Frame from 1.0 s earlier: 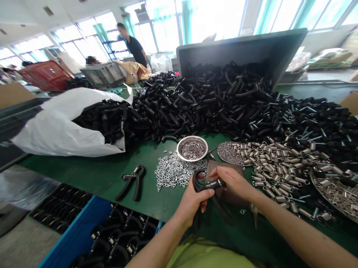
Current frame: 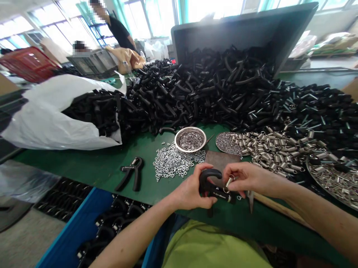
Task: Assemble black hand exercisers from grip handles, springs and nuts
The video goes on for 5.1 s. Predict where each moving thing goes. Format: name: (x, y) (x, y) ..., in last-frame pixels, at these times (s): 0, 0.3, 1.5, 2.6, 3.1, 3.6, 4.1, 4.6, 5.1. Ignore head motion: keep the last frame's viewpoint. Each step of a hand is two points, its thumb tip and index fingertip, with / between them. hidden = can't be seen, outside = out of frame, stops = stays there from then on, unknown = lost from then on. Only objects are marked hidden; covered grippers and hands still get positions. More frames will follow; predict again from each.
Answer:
black hand exerciser: (214, 189) (218, 193) (219, 177) (216, 178) (216, 178) (220, 179) stops
wooden-handled hammer: (280, 208) (280, 208) (280, 208) (280, 208) (280, 208) (280, 208) (281, 206) (274, 181) (278, 205)
left hand: (214, 201)/(213, 169) (218, 208)/(218, 166) (220, 169)/(217, 155) (187, 135)/(187, 135) (208, 166)/(207, 168) (220, 170)/(217, 170) (210, 180)/(220, 169) (207, 183)/(220, 169) (209, 182)/(215, 169)
right hand: (229, 189)/(225, 182) (222, 190)/(220, 175) (221, 165)/(226, 169) (189, 142)/(190, 138) (222, 155)/(223, 159) (220, 159)/(221, 162) (248, 183)/(247, 179) (257, 174)/(249, 168) (243, 183)/(235, 179)

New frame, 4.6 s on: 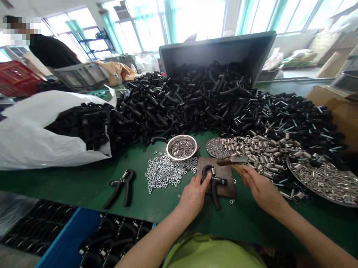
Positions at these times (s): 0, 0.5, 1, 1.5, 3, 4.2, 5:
wooden-handled hammer: (255, 181) (260, 203) (298, 223) (269, 208) (269, 208) (257, 188) (261, 202)
left hand: (200, 190)/(211, 174) (202, 189)/(206, 175) (214, 187)/(213, 179) (213, 157)/(214, 154) (211, 174)/(209, 174) (217, 178)/(214, 177) (208, 188)/(208, 186)
right hand: (244, 176)/(237, 171) (232, 186)/(225, 183) (268, 213)/(262, 202) (223, 149)/(221, 151) (217, 166)/(216, 166) (240, 176)/(232, 166) (243, 192)/(232, 179)

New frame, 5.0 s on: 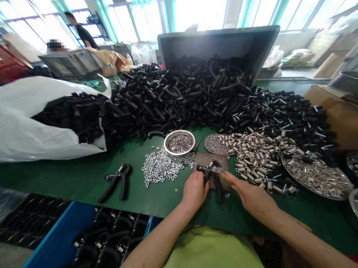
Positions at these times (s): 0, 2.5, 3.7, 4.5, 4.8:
black hand exerciser: (211, 177) (119, 176) stops
wooden-handled hammer: (257, 195) (292, 212) stops
black grip handle: (156, 133) (157, 131) (188, 172) (207, 192) (213, 190)
steel coil spring: hidden hidden (228, 176) (221, 171) (220, 175)
left hand: (205, 182)/(206, 181) (159, 125)/(157, 127) (200, 172)/(198, 169) (219, 184)/(216, 183) (228, 187)/(222, 184)
right hand: (240, 186)/(229, 173) (249, 174)/(246, 176) (227, 178)/(227, 177) (221, 174)/(219, 168) (220, 176)/(216, 172)

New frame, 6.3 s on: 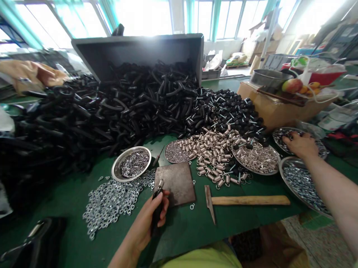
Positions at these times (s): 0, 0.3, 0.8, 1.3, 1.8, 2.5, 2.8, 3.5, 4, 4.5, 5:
black grip handle: (157, 210) (160, 209) (162, 206) (156, 214) (152, 219) (142, 230) (141, 231) (150, 224) (160, 214) (163, 205) (155, 208)
steel coil spring: (161, 184) (163, 184) (165, 183) (158, 189) (152, 193) (145, 200) (143, 200) (152, 196) (162, 189) (166, 185) (154, 184)
left hand: (163, 194)/(169, 194) (165, 191)/(172, 193) (166, 188)/(173, 191) (161, 194)/(169, 195) (157, 199)/(163, 198) (146, 209)/(156, 210) (144, 209)/(154, 211) (143, 201)/(159, 213) (155, 195)/(169, 208) (166, 194)/(170, 202) (149, 185)/(165, 193)

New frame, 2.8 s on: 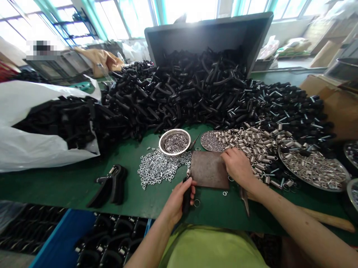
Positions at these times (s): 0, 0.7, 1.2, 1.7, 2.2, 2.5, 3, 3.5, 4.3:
black grip handle: (187, 195) (197, 191) (207, 187) (208, 181) (200, 181) (196, 181) (199, 181) (196, 179) (199, 170)
steel coil spring: (189, 172) (200, 170) (210, 167) (211, 165) (199, 162) (191, 163) (193, 163) (190, 161) (199, 161)
black adjustment knob screw: hidden hidden hidden hidden (253, 119) (251, 124) (208, 171) (205, 171) hidden
left hand: (191, 179)/(196, 184) (193, 172)/(203, 186) (206, 170)/(213, 185) (213, 173)/(213, 181) (196, 161)/(207, 172) (194, 163)/(197, 169) (198, 167)/(200, 172) (195, 166)/(196, 169) (208, 179)/(198, 165)
right hand: (227, 159)/(222, 160) (204, 177)/(204, 181) (212, 174)/(209, 178) (212, 175)/(207, 175) (252, 121)/(251, 119) (248, 129)/(244, 125) (209, 169)/(205, 170) (204, 177)/(202, 167) (196, 151)/(200, 158)

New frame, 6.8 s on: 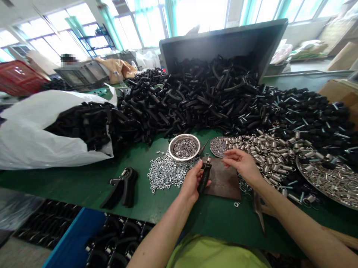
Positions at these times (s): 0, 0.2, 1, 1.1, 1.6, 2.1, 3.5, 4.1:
wooden-handled hammer: (299, 223) (299, 223) (299, 223) (299, 223) (307, 223) (268, 195) hidden (303, 221)
black grip handle: (204, 179) (209, 181) (212, 180) (213, 183) (214, 183) (214, 183) (231, 190) (224, 193)
steel coil spring: (208, 160) (211, 162) (219, 171) (219, 172) (219, 174) (219, 174) (228, 167) (223, 164)
black hooked grip handle: hidden hidden hidden hidden hidden hidden (169, 127) (198, 176)
left hand: (201, 161)/(207, 166) (201, 162)/(210, 169) (223, 190)/(216, 171) (224, 195)/(217, 172) (222, 194)/(213, 176) (221, 194)/(213, 177) (174, 128)/(172, 125) (215, 182)/(206, 172)
right hand: (223, 159)/(224, 157) (217, 169)/(218, 170) (220, 177)/(218, 176) (223, 178)/(218, 176) (283, 218)/(285, 215) (244, 181)/(235, 170) (228, 173)/(226, 175) (231, 170)/(224, 172)

